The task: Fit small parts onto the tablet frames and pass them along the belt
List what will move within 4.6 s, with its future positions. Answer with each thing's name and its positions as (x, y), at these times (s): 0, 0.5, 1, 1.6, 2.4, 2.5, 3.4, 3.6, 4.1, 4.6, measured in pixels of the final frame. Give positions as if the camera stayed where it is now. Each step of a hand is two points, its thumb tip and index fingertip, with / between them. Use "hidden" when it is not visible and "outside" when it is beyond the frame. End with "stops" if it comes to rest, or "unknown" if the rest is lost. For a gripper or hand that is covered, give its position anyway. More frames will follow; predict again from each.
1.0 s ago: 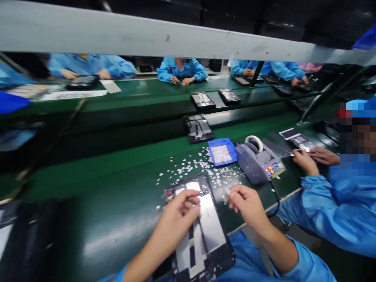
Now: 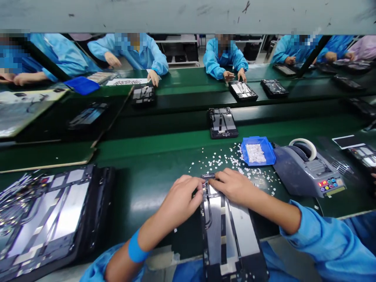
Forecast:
black tablet frame with silver panels: (231, 231) (231, 231) (231, 231) (231, 231) (226, 227) (218, 225) (22, 230) stops
black tablet frame with silver panels: (222, 123) (222, 123) (222, 123) (222, 123) (222, 123) (222, 123) (212, 160) (233, 244) (233, 230) (233, 229)
left hand: (201, 190)/(202, 195) (204, 181)/(205, 185) (204, 181)/(204, 185) (207, 179)/(204, 175) (201, 228)/(193, 202) (190, 223)/(179, 199) unknown
right hand: (217, 186)/(211, 182) (218, 184)/(212, 182) (219, 184)/(212, 182) (220, 184)/(212, 182) (244, 213)/(237, 205) (235, 206)/(229, 201) (230, 174)/(230, 173) (270, 267)/(248, 250) (253, 249)/(244, 215) (243, 204)/(233, 194)

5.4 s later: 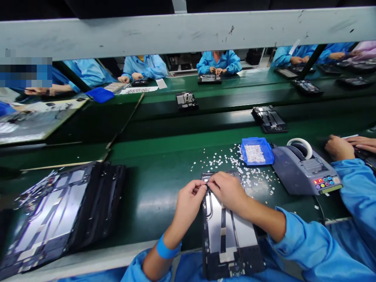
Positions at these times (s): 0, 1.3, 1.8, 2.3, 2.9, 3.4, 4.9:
left hand: (205, 185)/(207, 186) (204, 188)/(201, 189) (204, 190)/(203, 191) (192, 187)/(196, 186) (198, 188)/(205, 180) (198, 186)/(205, 180) (196, 188)/(208, 183)
right hand: (210, 183)/(209, 185) (210, 189)/(211, 192) (223, 178)/(222, 181) (218, 175)/(219, 182) (212, 177)/(214, 183) (212, 176)/(214, 183) (216, 188)/(206, 184)

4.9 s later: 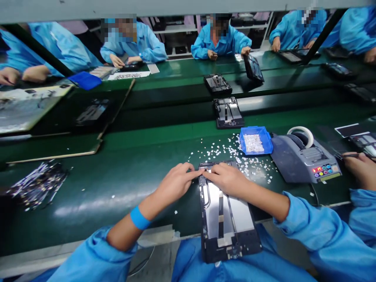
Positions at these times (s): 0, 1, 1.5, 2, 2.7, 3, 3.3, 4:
black tablet frame with silver panels: (227, 210) (220, 198) (228, 210) stops
left hand: (193, 177)/(205, 172) (205, 163)/(200, 161) (233, 190)/(230, 181) (197, 184)/(197, 188) (206, 169)/(205, 172) (204, 167)/(205, 171) (205, 166)/(205, 170) (207, 169)/(204, 162)
right hand: (214, 177)/(204, 173) (326, 177)/(322, 180) (263, 185)/(260, 187) (225, 172)/(217, 170) (217, 170)/(210, 167) stops

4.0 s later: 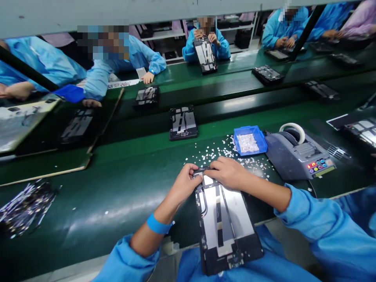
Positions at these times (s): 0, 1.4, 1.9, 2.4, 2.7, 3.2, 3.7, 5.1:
left hand: (201, 175)/(198, 168) (193, 184)/(199, 179) unknown

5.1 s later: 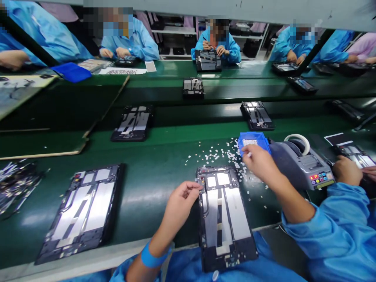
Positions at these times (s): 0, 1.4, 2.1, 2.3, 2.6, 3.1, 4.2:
black tablet frame with silver panels: (225, 217) (225, 217) (225, 213) (218, 209) (218, 212) (226, 217) (226, 217)
left hand: (197, 187)/(198, 188) (190, 186)/(203, 180) (207, 177)/(202, 175) (205, 172)/(198, 172) (208, 174)/(199, 173) (214, 187)/(212, 180) (202, 187)/(202, 192)
right hand: (246, 155)/(244, 158) (209, 176)/(209, 179) (260, 192)/(250, 187) (316, 194)/(312, 196) (322, 181)/(321, 188) (231, 186)/(232, 190) (216, 177)/(207, 174)

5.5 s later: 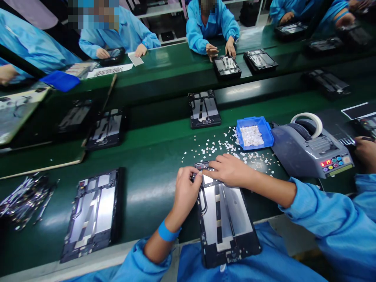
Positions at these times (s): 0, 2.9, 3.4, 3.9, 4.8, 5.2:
black tablet frame with silver panels: (107, 128) (107, 128) (113, 128) (119, 129) hidden hidden
black tablet frame with silver panels: (204, 109) (204, 109) (154, 114) (145, 115) (212, 243) (224, 228)
left hand: (198, 174)/(197, 173) (124, 163)/(117, 154) unknown
right hand: (214, 173)/(204, 172) (215, 162)/(215, 147) (167, 123)/(172, 126) (154, 123)/(158, 125) (242, 221)/(232, 206) (244, 206)/(241, 182)

